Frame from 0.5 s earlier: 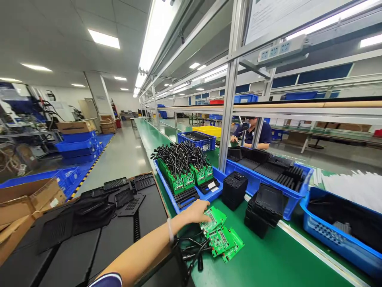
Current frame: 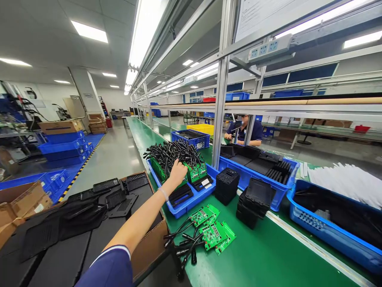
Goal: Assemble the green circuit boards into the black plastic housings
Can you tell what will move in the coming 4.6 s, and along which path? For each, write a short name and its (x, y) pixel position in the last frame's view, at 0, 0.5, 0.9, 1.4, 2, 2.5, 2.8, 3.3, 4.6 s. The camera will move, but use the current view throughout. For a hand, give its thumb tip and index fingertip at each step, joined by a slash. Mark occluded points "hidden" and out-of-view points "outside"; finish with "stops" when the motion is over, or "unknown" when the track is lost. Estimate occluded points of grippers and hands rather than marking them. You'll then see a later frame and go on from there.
green circuit board panel with cables: (181, 174) (244, 236) outside outside (266, 280) (267, 283) (266, 275) (270, 286) (266, 286)
left hand: (191, 170)/(190, 168) (223, 228)/(218, 224) (263, 278)/(263, 285) outside outside outside outside outside outside

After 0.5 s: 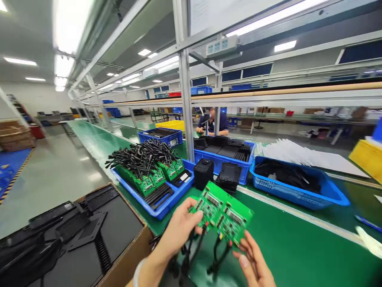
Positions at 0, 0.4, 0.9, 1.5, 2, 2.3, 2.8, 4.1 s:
green circuit board panel with cables: (222, 212) (247, 247) (246, 250) (242, 239) (243, 241) (242, 235) (245, 241) (243, 243)
left hand: (204, 211)/(199, 210) (238, 237)/(240, 243) (240, 247)/(243, 248) (246, 247)/(242, 252) (246, 249)/(245, 256) (244, 243)/(241, 248) (243, 248)/(243, 256) (248, 244)/(243, 246)
right hand: (247, 250)/(247, 234) (270, 257)/(273, 239) (270, 245)/(269, 253) (248, 254)/(246, 265) (248, 239)/(246, 241) (246, 248)/(241, 249) (250, 237)/(247, 237) (280, 238)/(279, 243)

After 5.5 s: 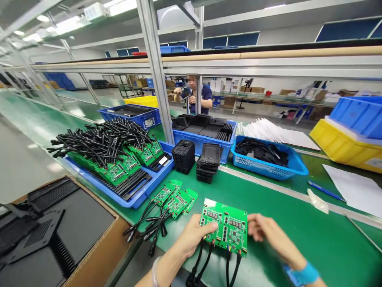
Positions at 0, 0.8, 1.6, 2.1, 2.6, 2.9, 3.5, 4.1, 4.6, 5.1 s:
green circuit board panel with cables: (224, 226) (209, 216) (181, 205) stops
green circuit board with cables: hidden hidden hidden (117, 165) (158, 186) (201, 216) (210, 221) (212, 212) (214, 212) (216, 210)
left hand: (221, 225)/(222, 224) (197, 227)/(197, 210) (153, 175)/(150, 171) (124, 154)/(121, 150) (136, 192)/(128, 189) (185, 218)/(190, 210) (207, 226)/(207, 223) (216, 219)/(213, 223) (218, 218)/(219, 222) (217, 218)/(219, 217)
right hand: (257, 211)/(251, 220) (216, 221)/(208, 227) (164, 219)/(169, 211) unknown

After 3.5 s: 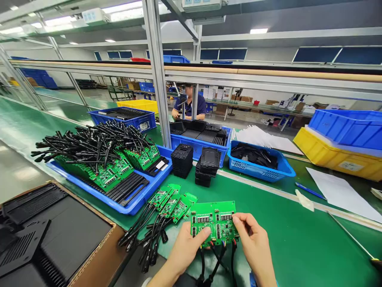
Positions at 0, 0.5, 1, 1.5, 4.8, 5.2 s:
green circuit board with cables: (214, 222) (215, 213) (217, 214) (218, 212) hidden (240, 237)
black plastic housing: (210, 158) (210, 158) (210, 158) (210, 158) (196, 185) (221, 232)
left hand: (212, 227)/(210, 225) (219, 219)/(215, 224) (221, 219)/(221, 223) (220, 219)/(220, 218) (201, 197)/(209, 190) (244, 278)/(246, 248)
right hand: (234, 217)/(232, 220) (219, 227)/(217, 233) (218, 215)/(215, 219) (224, 210)/(220, 214) unknown

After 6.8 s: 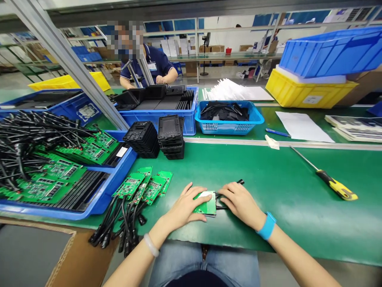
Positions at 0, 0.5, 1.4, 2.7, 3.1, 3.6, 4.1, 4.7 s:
black plastic housing: (206, 214) (207, 214) (207, 213) (206, 213) (205, 211) (207, 215) (205, 214) (199, 206)
left hand: (207, 223)/(212, 197) (208, 221)/(212, 198) (208, 221)/(212, 198) (205, 222)/(212, 203) (203, 224)/(212, 203) (207, 225)/(212, 205) (206, 224)/(209, 206) (207, 218)/(207, 207)
right hand: (222, 200)/(219, 199) (220, 199)/(222, 205) (221, 207)/(222, 211) (218, 207)/(214, 207) (218, 206)/(214, 208) (219, 205)/(214, 207) (210, 221)/(208, 200) (207, 213)/(207, 205)

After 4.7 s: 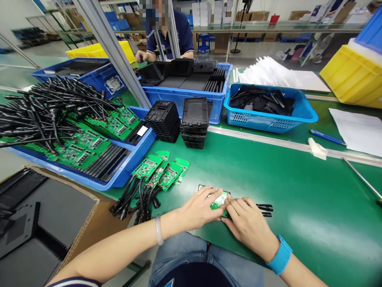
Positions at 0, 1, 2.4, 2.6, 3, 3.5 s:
green circuit board with cables: (217, 201) (213, 195) (210, 188) (208, 191) (209, 195) (213, 201)
black plastic housing: (214, 203) (211, 197) (205, 181) (199, 186) (204, 192) (214, 210)
yellow and black screwdriver: (370, 190) hidden (200, 197) (224, 191) (231, 201) (261, 179)
left hand: (221, 218)/(223, 206) (214, 239)/(227, 207) (219, 244)/(228, 207) (224, 250)/(227, 198) (216, 222)/(214, 172) (219, 219)/(228, 192)

